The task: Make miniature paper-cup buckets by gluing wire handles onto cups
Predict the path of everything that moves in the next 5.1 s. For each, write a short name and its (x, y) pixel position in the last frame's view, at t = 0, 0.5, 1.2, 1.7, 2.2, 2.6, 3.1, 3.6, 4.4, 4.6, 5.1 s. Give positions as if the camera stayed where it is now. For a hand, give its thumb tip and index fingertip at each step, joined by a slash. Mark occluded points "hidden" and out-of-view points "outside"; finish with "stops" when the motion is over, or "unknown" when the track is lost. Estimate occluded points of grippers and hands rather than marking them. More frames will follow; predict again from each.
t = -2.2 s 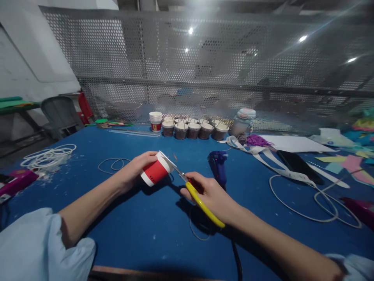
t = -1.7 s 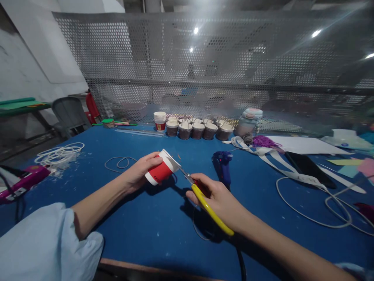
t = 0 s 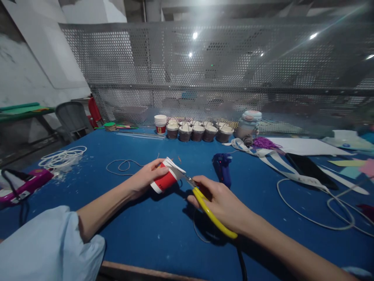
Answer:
right hand: (188, 197)/(189, 189) (190, 197)/(191, 183) (194, 197)/(193, 185) (192, 198)/(194, 193) (192, 198)/(194, 196) (191, 198)/(193, 193) (190, 198)/(192, 194) (190, 197)/(192, 191) (191, 196)/(192, 191) (191, 197)/(193, 196) (191, 197)/(192, 195)

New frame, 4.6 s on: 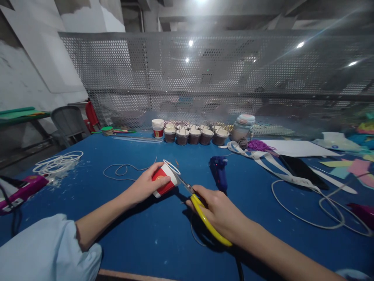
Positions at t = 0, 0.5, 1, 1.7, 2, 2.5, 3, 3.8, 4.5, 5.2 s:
yellow-handled scissors: (195, 198) (195, 197) (194, 196) (195, 196) (200, 190) (195, 195) (195, 196) (197, 194) (193, 197) (193, 198)
white paper cup rim ring: (172, 167) (171, 165) (172, 165) (151, 158) stops
right hand: (188, 200)/(190, 199) (187, 200)/(189, 198) (188, 200)/(189, 192) (188, 199)/(190, 195) (191, 190)/(193, 187) (189, 200)/(188, 187) (189, 200)/(188, 188) (189, 197)/(190, 190) (189, 200)/(188, 189) (187, 203)/(188, 194)

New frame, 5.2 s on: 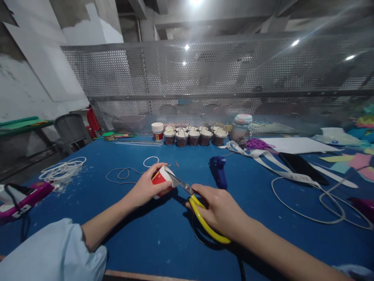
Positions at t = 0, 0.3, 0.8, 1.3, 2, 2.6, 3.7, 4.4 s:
yellow-handled scissors: (194, 198) (194, 198) (194, 197) (199, 192) (197, 194) (198, 193) (200, 193) (201, 195)
left hand: (171, 182)/(168, 167) (172, 182)/(169, 168) (172, 182)/(168, 167) (170, 180)/(165, 163) (167, 171)/(161, 165) (165, 171)/(159, 160) (163, 173)/(166, 162) (164, 174)/(166, 162)
right hand: (188, 203)/(189, 194) (188, 203)/(190, 192) (190, 201)/(190, 190) (192, 193)/(193, 189) (189, 195)/(189, 190) (191, 194)/(190, 185) (195, 199)/(192, 186) (194, 201)/(195, 194)

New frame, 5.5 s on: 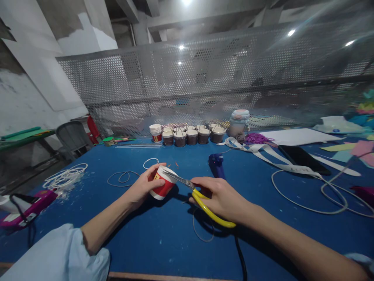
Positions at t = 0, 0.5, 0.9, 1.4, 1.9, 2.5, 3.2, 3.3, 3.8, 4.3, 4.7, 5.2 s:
red and white paper cup: (163, 183) (163, 182) (160, 178) (159, 178) (156, 174) (159, 173) stops
yellow-handled scissors: (196, 194) (197, 191) (203, 184) (200, 188) (197, 191) (199, 187) (199, 187) (198, 186) (198, 188) (198, 188) (201, 185) (198, 188)
left hand: (167, 180)/(166, 165) (166, 179)/(165, 164) (160, 171)/(163, 161) (161, 170)/(164, 162) (167, 176)/(156, 162) (162, 174)/(154, 157) (164, 183)/(155, 161) (164, 183)/(155, 161) (164, 182)/(156, 162) (165, 183)/(158, 164) (165, 182)/(155, 161) (165, 183)/(158, 163)
right hand: (189, 200)/(188, 187) (190, 196)/(190, 188) (192, 186)/(192, 179) (191, 193)/(189, 185) (188, 197)/(187, 188) (190, 190)/(190, 184) (197, 186)/(193, 176) (198, 187)/(193, 176) (195, 188)/(191, 179) (197, 189)/(193, 177) (191, 187)/(191, 187) (197, 188)/(193, 177)

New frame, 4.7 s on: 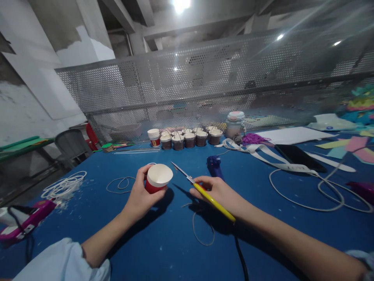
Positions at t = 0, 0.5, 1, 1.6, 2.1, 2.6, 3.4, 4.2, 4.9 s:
red and white paper cup: (158, 179) (160, 179) (159, 180) (159, 179) (158, 178) (155, 181) (150, 184) (151, 185) (145, 170)
left hand: (164, 186)/(153, 166) (164, 188)/(156, 168) (164, 189)/(156, 168) (165, 187)/(155, 167) (164, 186)/(155, 166) (153, 176)/(157, 163) (148, 172)/(165, 171) (150, 173)/(166, 172) (148, 166)/(149, 160)
right hand: (190, 191)/(190, 191) (195, 191)/(191, 181) (196, 192)/(192, 181) (191, 195)/(190, 184) (191, 194)/(191, 186) (191, 192)/(190, 181) (193, 197)/(188, 183) (191, 200)/(188, 188) (197, 189)/(193, 175)

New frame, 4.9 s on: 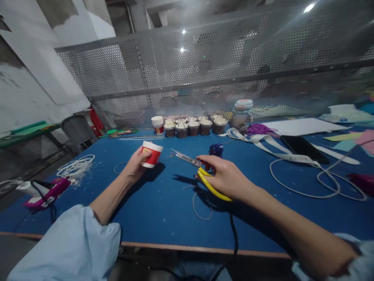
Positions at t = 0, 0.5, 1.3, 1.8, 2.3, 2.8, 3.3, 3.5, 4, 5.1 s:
red and white paper cup: (151, 155) (152, 157) (158, 165) stops
yellow-handled scissors: (201, 172) (209, 174) (246, 159) stops
white paper cup rim ring: (153, 154) (153, 154) (153, 154) (153, 154) (153, 154) (153, 154) (153, 154) (153, 156) (164, 111) hidden
left hand: (153, 151)/(153, 146) (156, 158)/(148, 145) (165, 172)/(155, 152) (143, 153)/(144, 149) (120, 158)/(118, 151) (140, 171)/(138, 167) (142, 164)/(143, 162) (151, 164)/(151, 160) (161, 116)/(162, 118) unknown
right hand: (199, 173)/(196, 161) (209, 175)/(203, 162) (246, 159)/(248, 155) (248, 161)/(249, 158) (247, 159)/(251, 159) stops

